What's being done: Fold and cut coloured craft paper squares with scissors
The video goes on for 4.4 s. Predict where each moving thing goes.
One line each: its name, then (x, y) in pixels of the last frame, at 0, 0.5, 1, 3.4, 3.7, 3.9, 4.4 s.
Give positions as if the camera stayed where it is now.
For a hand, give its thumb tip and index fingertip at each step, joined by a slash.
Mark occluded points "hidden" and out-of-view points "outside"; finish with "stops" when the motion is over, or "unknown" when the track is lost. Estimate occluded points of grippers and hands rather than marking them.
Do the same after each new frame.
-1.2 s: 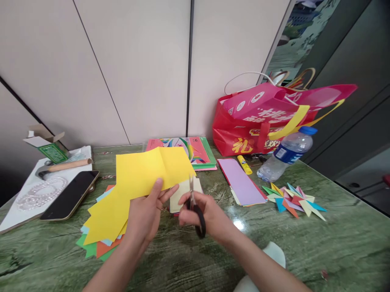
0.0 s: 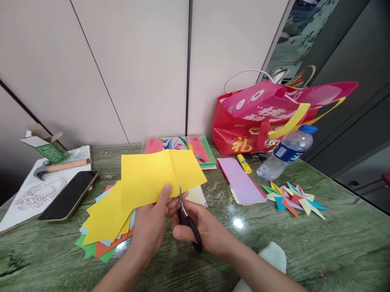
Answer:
black-handled scissors: (186, 219) (186, 220) (187, 220) (188, 215) (189, 214) stops
yellow paper sheet: (163, 176) (164, 177) (164, 177) hidden (161, 181) (162, 183) (161, 185)
right hand: (174, 234)/(171, 219) (175, 248)/(172, 219) (174, 244)/(172, 219) (173, 227)/(180, 224) (174, 228)/(177, 215) (177, 227)/(177, 208) (177, 225)/(177, 213)

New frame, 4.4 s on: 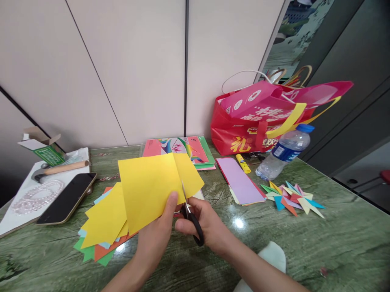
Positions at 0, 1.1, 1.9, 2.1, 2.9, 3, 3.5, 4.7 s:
black-handled scissors: (190, 214) (190, 212) (192, 210) (193, 210) (193, 210) (193, 210) (195, 207) (182, 216)
yellow paper sheet: (160, 187) (161, 186) (166, 187) (166, 187) (166, 186) (166, 186) (168, 184) (148, 193)
left hand: (172, 192)/(166, 187) (172, 192)/(171, 191) (177, 197)/(171, 189) (178, 196)/(173, 189) (177, 196)/(173, 189) (177, 196)/(173, 189) (177, 199)/(178, 194) (143, 181)/(136, 191)
right hand: (176, 226)/(176, 214) (176, 222)/(180, 220) (178, 223)/(175, 203) (178, 222)/(175, 204) (177, 220)/(176, 207) (177, 220)/(176, 207) (180, 219)/(181, 211) (174, 233)/(178, 219)

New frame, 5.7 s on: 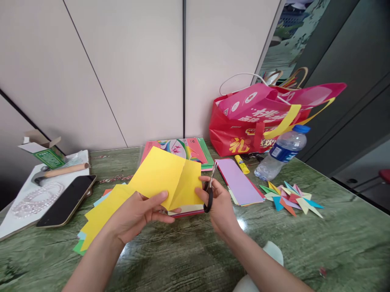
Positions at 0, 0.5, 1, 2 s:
black-handled scissors: (210, 189) (184, 215) (181, 222) (184, 218)
yellow paper sheet: (169, 178) (135, 169) (154, 178) (161, 181)
left hand: (170, 196)/(173, 189) (149, 177)/(149, 174) (167, 188)/(174, 192) (170, 191)/(166, 184)
right hand: (195, 189)/(201, 180) (171, 235)/(173, 213) (169, 242)/(168, 222) (174, 243)/(172, 216)

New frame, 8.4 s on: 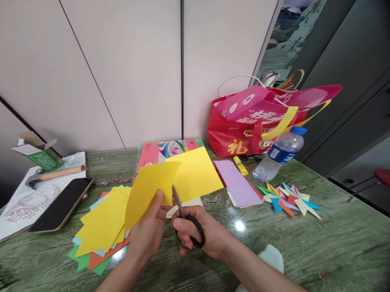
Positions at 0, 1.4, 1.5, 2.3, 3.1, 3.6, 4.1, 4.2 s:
black-handled scissors: (184, 217) (187, 207) (187, 207) (191, 202) stops
yellow paper sheet: (172, 182) (105, 224) stops
cream paper sheet: (190, 204) (190, 204) (190, 204) (190, 204) (190, 204) (190, 204) (180, 199) (180, 199)
right hand: (173, 221)/(174, 228) (195, 214)/(184, 206) (198, 214)/(185, 207) (196, 211)/(187, 202) (197, 211)/(188, 201) (192, 214)/(188, 201) (190, 215)/(188, 200) (189, 216)/(188, 200)

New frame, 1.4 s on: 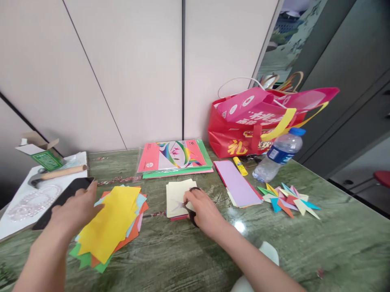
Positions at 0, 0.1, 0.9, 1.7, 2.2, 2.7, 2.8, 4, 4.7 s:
black-handled scissors: (188, 206) (188, 206) (192, 202) (193, 202) (193, 201) (193, 201) (192, 201) (198, 201) (179, 229)
cream paper sheet: (179, 197) (179, 197) (179, 197) (179, 197) (179, 197) (181, 198) (181, 198) (164, 187) (152, 177)
right hand: (195, 213)/(185, 206) (199, 213)/(185, 206) (197, 211)/(188, 201) (197, 210)/(189, 201) (192, 214)/(188, 200) (191, 215)/(189, 199) (190, 215)/(188, 200) (198, 200)/(193, 198) (169, 262)/(168, 230)

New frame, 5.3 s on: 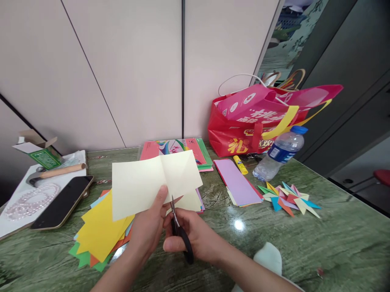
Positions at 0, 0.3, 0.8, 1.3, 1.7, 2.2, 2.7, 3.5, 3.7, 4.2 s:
right hand: (167, 262)/(168, 234) (168, 259)/(169, 231) (167, 265)/(170, 231) (165, 259)/(170, 230) (165, 258)/(169, 230) (167, 256)/(171, 232) (166, 254)/(173, 234) (165, 250)/(175, 237) stops

